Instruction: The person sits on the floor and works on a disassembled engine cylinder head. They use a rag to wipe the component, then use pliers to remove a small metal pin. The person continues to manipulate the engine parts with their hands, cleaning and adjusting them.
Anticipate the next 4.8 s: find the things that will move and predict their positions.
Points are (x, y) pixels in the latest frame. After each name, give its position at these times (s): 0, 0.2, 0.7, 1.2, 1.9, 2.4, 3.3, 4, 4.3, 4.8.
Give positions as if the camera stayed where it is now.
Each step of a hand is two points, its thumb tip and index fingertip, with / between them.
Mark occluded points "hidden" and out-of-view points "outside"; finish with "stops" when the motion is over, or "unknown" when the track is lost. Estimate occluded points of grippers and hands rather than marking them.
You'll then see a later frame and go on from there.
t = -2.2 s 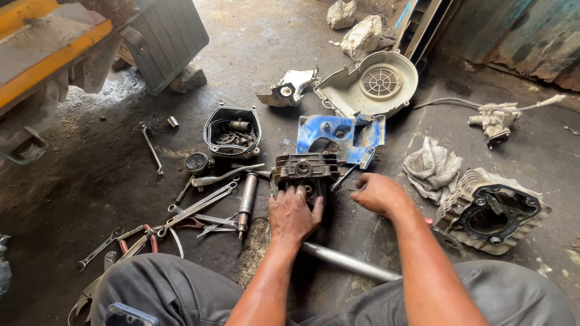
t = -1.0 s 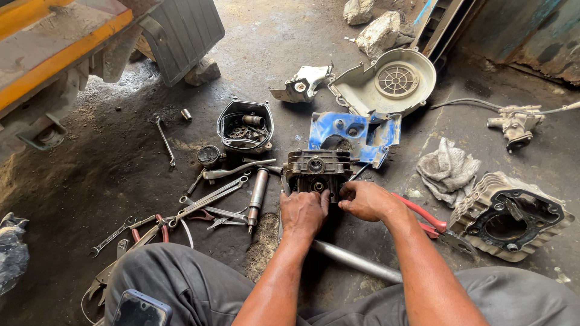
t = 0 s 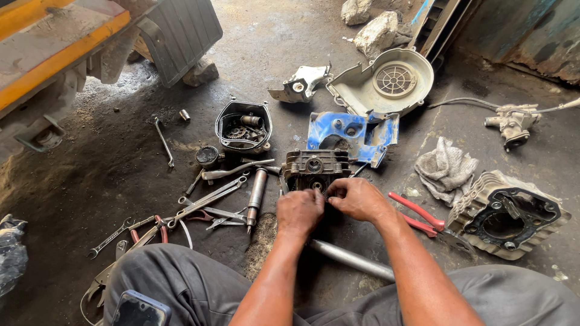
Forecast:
red-handled scissors: (213, 218) (213, 218) (213, 218) (213, 218) (198, 222) (191, 224) (308, 175) (327, 186) (332, 192) (319, 222)
steel ring wrench: (221, 212) (221, 212) (221, 212) (221, 212) (192, 211) (216, 234) (216, 209) stops
left hand: (318, 189)/(311, 203) (292, 181)/(292, 186) (283, 174)/(294, 184) (226, 123)/(244, 128) (226, 197)/(225, 197) (230, 212)/(228, 209) (296, 140)/(295, 142) (315, 170)/(322, 179) (324, 162)/(329, 166) (99, 317)/(83, 316)
right hand: (330, 201)/(330, 193) (319, 206)/(318, 191) (320, 179)/(321, 175) (320, 181)/(328, 145) (327, 179)/(327, 151) (332, 178)/(325, 150) (364, 162)/(356, 132) (326, 184)/(333, 181) (333, 185)/(331, 168) (325, 237)/(322, 210)

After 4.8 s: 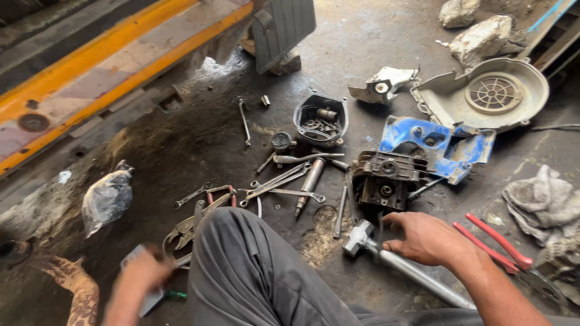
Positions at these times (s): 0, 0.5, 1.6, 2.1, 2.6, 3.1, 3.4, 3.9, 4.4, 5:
engine cylinder head: (386, 181) (386, 181) (386, 181) (386, 181) (386, 181) (380, 178) (384, 177) (384, 176) (380, 178) (385, 159)
red-handled scissors: (381, 230) (374, 230) (375, 232) (376, 229) (366, 225) stops
blue smartphone: (143, 281) (141, 284) outside hidden hidden hidden hidden hidden hidden hidden
small green screwdriver: (176, 295) (176, 295) (176, 295) (269, 247) (381, 189) hidden hidden hidden hidden hidden
left hand: (172, 261)/(161, 257) (151, 269)/(107, 284) (162, 292)/(157, 264) (161, 241)/(155, 239) (375, 194)/(369, 190) (356, 205)/(352, 207) (357, 209)/(349, 206) (357, 201)/(349, 200) (357, 204)/(344, 199) (379, 180)/(373, 168)
right hand: (385, 246)/(386, 219) (390, 256)/(389, 231) (389, 257)/(385, 230) (383, 250)/(380, 222) (391, 197)/(385, 187) (385, 207)/(374, 191) (375, 201)/(375, 198) (377, 198)/(377, 197) (396, 195)/(385, 187) (403, 172)/(398, 174)

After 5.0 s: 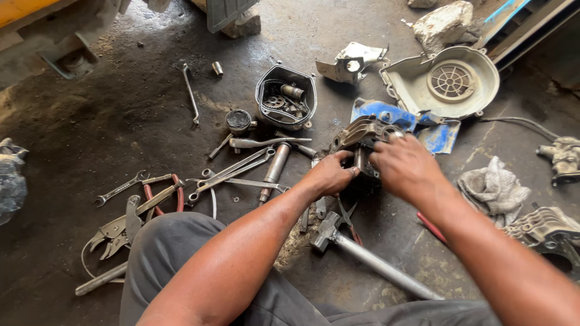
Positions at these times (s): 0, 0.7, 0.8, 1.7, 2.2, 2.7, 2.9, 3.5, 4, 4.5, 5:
engine cylinder head: (365, 148) (359, 153) (361, 153) (359, 158) (361, 165) (361, 167) (361, 166) (359, 166) (361, 168) (361, 168) (377, 163)
small green screwdriver: hidden hidden hidden hidden (349, 189) (380, 192) (376, 192) (366, 190) (409, 196) (408, 173) (428, 158)
left hand: (359, 171)/(350, 156) (350, 187)/(336, 167) (346, 187)/(335, 166) (335, 190)/(327, 169) (343, 200)/(324, 171) (345, 199)/(325, 170) (344, 198)/(326, 172) (346, 197)/(325, 171) (341, 199)/(327, 170) (338, 200)/(326, 172) (358, 159)/(353, 144)
right hand: (386, 164)/(379, 165) (352, 174)/(369, 174) (351, 176)/(365, 173) (346, 185)/(349, 186) (350, 185)/(351, 199) (394, 199)/(385, 191) (381, 196)/(376, 195) (379, 194)/(381, 195) (411, 202)/(411, 193) (375, 179)/(402, 144) (412, 151)/(412, 163)

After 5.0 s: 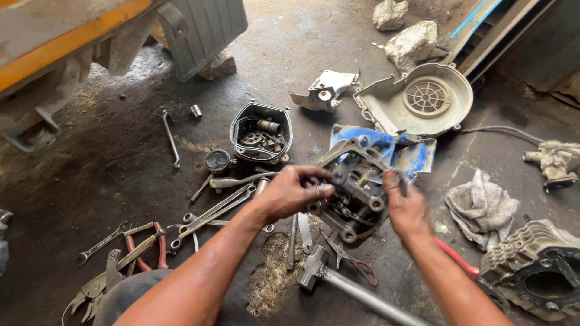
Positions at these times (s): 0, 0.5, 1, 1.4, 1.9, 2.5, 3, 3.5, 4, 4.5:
engine cylinder head: (355, 192) (329, 207) (332, 205) (333, 206) (335, 206) (331, 202) (331, 204) stops
small green screwdriver: (402, 186) (374, 215) (355, 215) (358, 216) (359, 215) (362, 215) (364, 219) (370, 212) (382, 211) (378, 210)
left hand: (330, 195)/(328, 175) (319, 220)/(322, 158) (325, 225)/(314, 163) (327, 224)/(318, 165) (337, 221)/(345, 196) (346, 225)/(347, 217) (345, 228)/(342, 218) (348, 225)/(344, 218) (341, 228)/(342, 225) (332, 226)/(338, 222)
right hand: (389, 177)/(393, 186) (368, 219)/(373, 212) (343, 218)/(350, 218) (343, 222)/(350, 219) (346, 226)/(351, 218) (350, 221)/(354, 223) (348, 222)/(352, 222) (349, 223)/(364, 226) (366, 214)/(371, 215) (373, 220)/(362, 219)

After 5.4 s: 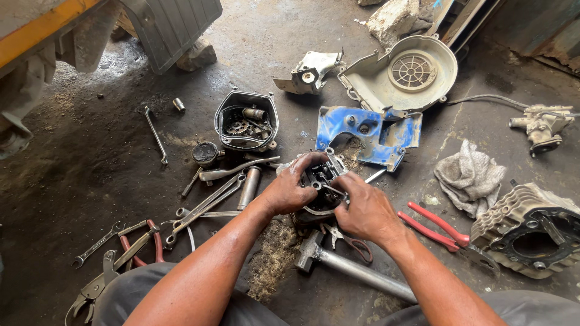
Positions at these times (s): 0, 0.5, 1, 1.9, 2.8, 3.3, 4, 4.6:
small green screwdriver: (339, 193) (339, 191) (340, 186) (330, 188) (348, 186) (335, 154) hidden hidden
left hand: (312, 191)/(324, 159) (313, 191)/(324, 159) (314, 190)/(323, 159) (312, 189)/(324, 159) (315, 188)/(323, 158) (323, 193)/(306, 144) (309, 163)/(300, 140) (313, 148)/(298, 147)
right hand: (340, 203)/(336, 186) (330, 199)/(344, 197) (330, 194)/(345, 195) (335, 202)/(330, 187) (330, 194)/(340, 190) (321, 152)/(323, 145) (326, 210)/(350, 181) (313, 209)/(344, 183)

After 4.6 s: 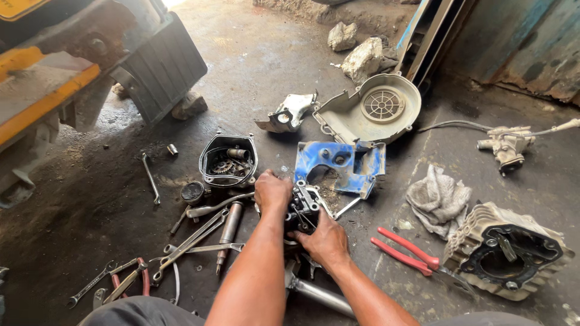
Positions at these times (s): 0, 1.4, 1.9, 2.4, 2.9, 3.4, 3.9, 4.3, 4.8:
left hand: (289, 177)/(276, 177) (288, 177)/(287, 172) (295, 171)/(286, 164) (291, 168)/(285, 170) (280, 177)/(285, 175) (282, 175)/(286, 176) (285, 173)/(283, 169) (290, 174)/(286, 174) (290, 174)/(283, 176)
right hand: (290, 235)/(321, 208) (293, 230)/(324, 207) (294, 228)/(324, 206) (294, 228)/(325, 205) (336, 195)/(330, 188) (304, 177)/(298, 160) (310, 170)/(307, 156) stops

